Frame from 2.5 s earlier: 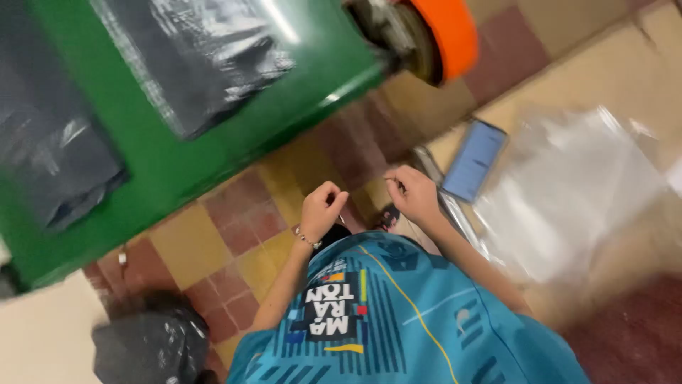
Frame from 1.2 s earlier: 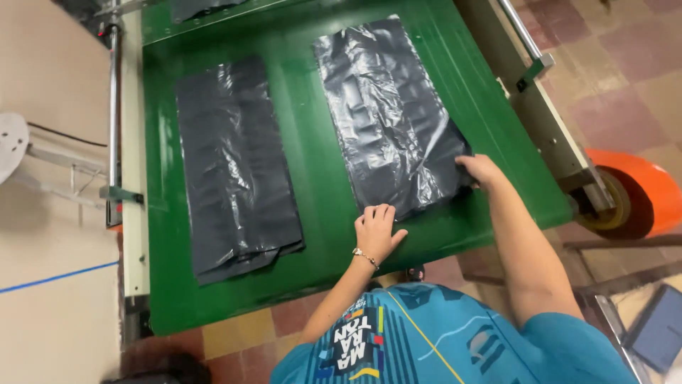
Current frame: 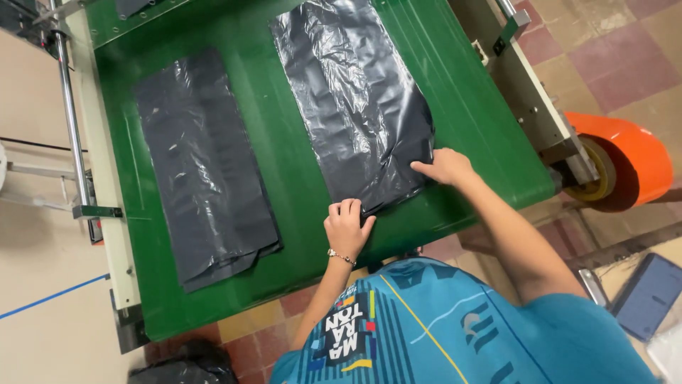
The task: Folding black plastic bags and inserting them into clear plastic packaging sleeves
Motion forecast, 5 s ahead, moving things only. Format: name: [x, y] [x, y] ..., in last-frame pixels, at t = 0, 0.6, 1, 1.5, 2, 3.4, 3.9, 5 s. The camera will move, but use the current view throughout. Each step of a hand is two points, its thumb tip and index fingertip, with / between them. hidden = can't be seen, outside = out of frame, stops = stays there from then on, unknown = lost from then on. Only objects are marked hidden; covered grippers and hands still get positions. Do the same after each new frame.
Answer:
black plastic bag stack: [357, 105] [359, 99] [376, 139] [361, 122] [356, 122] [370, 150] [372, 149] [403, 167]
left hand: [375, 219]/[359, 203] [355, 210]/[355, 194] [369, 239]/[366, 235] [321, 140]/[316, 140] [318, 143]/[320, 137] [372, 148]/[362, 127] [352, 200]/[349, 201] [269, 233]/[235, 211]
right hand: [410, 165]/[430, 168] [421, 146]/[429, 153] [475, 190]/[473, 194] [382, 65]/[395, 61] [372, 60]/[381, 56] [355, 146]/[353, 123] [382, 197]/[367, 170] [301, 226]/[297, 207]

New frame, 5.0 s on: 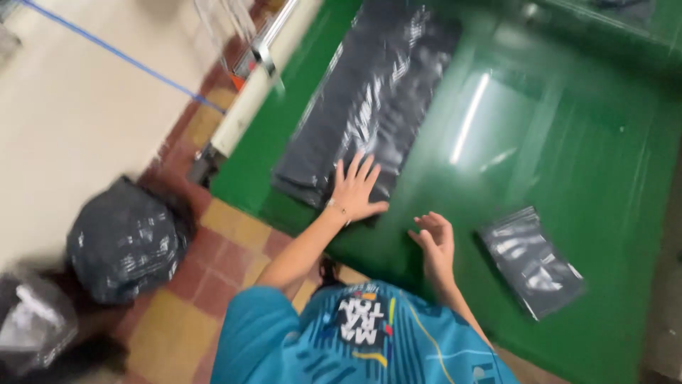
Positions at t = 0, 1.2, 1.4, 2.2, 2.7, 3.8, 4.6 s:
black plastic bag stack: [368, 101] [360, 114] [360, 126] [382, 140] [381, 137] [363, 165] [365, 204]
left hand: [385, 208]/[377, 167] [282, 179]/[292, 168] [275, 182]/[284, 169] [325, 139]/[325, 138] [330, 119]/[327, 121] [372, 173]/[377, 151] [356, 186]/[354, 199]
right hand: [422, 231]/[432, 214] [382, 177]/[370, 177] [374, 209]/[378, 192] [421, 109]/[448, 115] [430, 85]/[436, 80] [360, 151]/[372, 132] [354, 242]/[351, 226]

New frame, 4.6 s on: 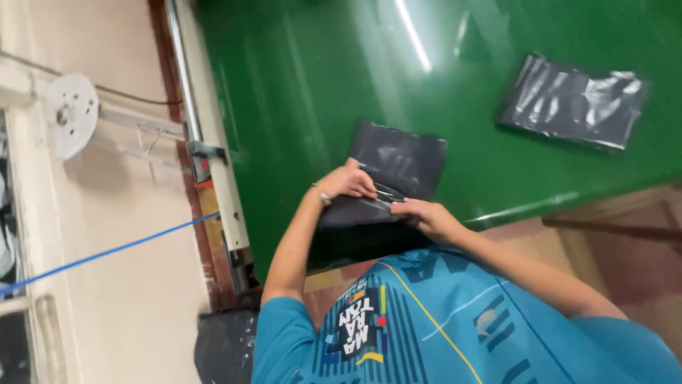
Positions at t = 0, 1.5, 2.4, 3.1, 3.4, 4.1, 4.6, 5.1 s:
black plastic bag stack: [572, 102] [555, 101] hidden hidden hidden hidden hidden hidden
black plastic bag stack: [386, 181] [557, 96] outside outside outside outside outside outside
left hand: [366, 174]/[374, 185] [530, 83]/[501, 80] outside outside outside outside outside outside
right hand: [406, 221]/[391, 211] [591, 112]/[614, 105] outside outside outside outside outside outside

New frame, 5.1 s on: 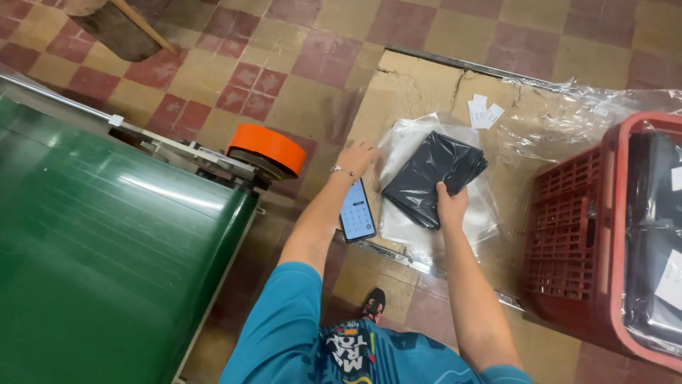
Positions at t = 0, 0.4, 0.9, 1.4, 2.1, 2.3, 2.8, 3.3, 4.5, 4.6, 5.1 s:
black plastic bag stack: [434, 178] [435, 179] [439, 183] [405, 190] [249, 283] [253, 272] [242, 289] [232, 301] [203, 291] [198, 296] [170, 320]
clear plastic sleeve: [317, 110] [326, 104] [338, 95] [184, 239] outside outside [99, 279] [109, 279] [94, 275] [88, 278] [101, 268]
left hand: [373, 163]/[379, 148] [373, 158]/[371, 159] [325, 127]/[322, 128] [117, 281]/[112, 273] outside outside [37, 305]/[15, 292] [151, 300]/[140, 299] [141, 288]/[139, 292] [136, 289]/[133, 294] [147, 281]/[146, 280]
right hand: [439, 182]/[450, 179] [441, 183]/[450, 180] [445, 186]/[457, 185] [409, 205]/[419, 189] [252, 290]/[259, 278] [256, 282]/[265, 269] [247, 295]/[254, 286] [237, 303]/[242, 297] [207, 285]/[215, 280] [203, 291]/[210, 284] [173, 315]/[177, 298]

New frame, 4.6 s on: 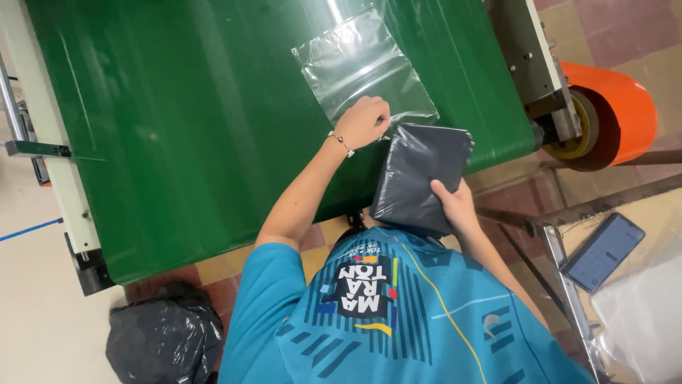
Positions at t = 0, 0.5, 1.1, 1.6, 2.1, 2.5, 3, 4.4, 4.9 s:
black plastic bag stack: [422, 178] [390, 176] [385, 181] [387, 169] [387, 160] [392, 159] [404, 86] hidden hidden
clear plastic sleeve: [364, 73] [379, 73] [388, 84] [383, 76] [368, 71] [391, 116] [408, 78] hidden hidden
left hand: [386, 122]/[381, 124] [399, 124]/[398, 122] [422, 129]/[417, 132] [339, 138]/[338, 136] [343, 141]/[344, 134] [354, 180]/[358, 176] [335, 51]/[338, 40] unknown
right hand: [433, 180]/[440, 178] [398, 177]/[409, 164] [392, 174]/[403, 157] [419, 149]/[428, 141] [410, 115]/[417, 120] [431, 167]/[435, 171] [479, 50]/[494, 54] outside outside

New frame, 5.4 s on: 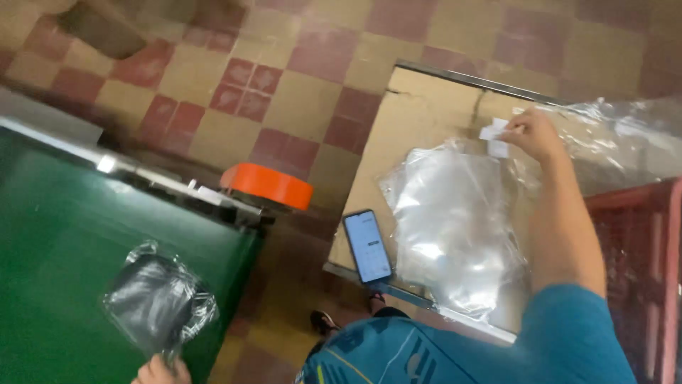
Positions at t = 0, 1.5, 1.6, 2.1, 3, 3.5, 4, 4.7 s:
black plastic bag stack: [158, 302] [93, 343] [94, 342] [109, 330] outside outside outside hidden
clear plastic sleeve: [160, 301] [95, 341] [96, 340] [111, 329] outside outside outside hidden
small white paper label: [494, 130] [142, 339] [125, 335] [69, 333] outside outside outside hidden
left hand: [167, 353]/[162, 359] [143, 379]/[150, 369] [143, 379]/[150, 373] [158, 365]/[146, 361] outside outside outside outside
right hand: [496, 136]/[505, 132] [162, 318]/[162, 314] [155, 318]/[160, 302] [193, 334]/[185, 309] [264, 375]/[265, 355] outside [600, 351]/[603, 330] [354, 297]/[353, 283]

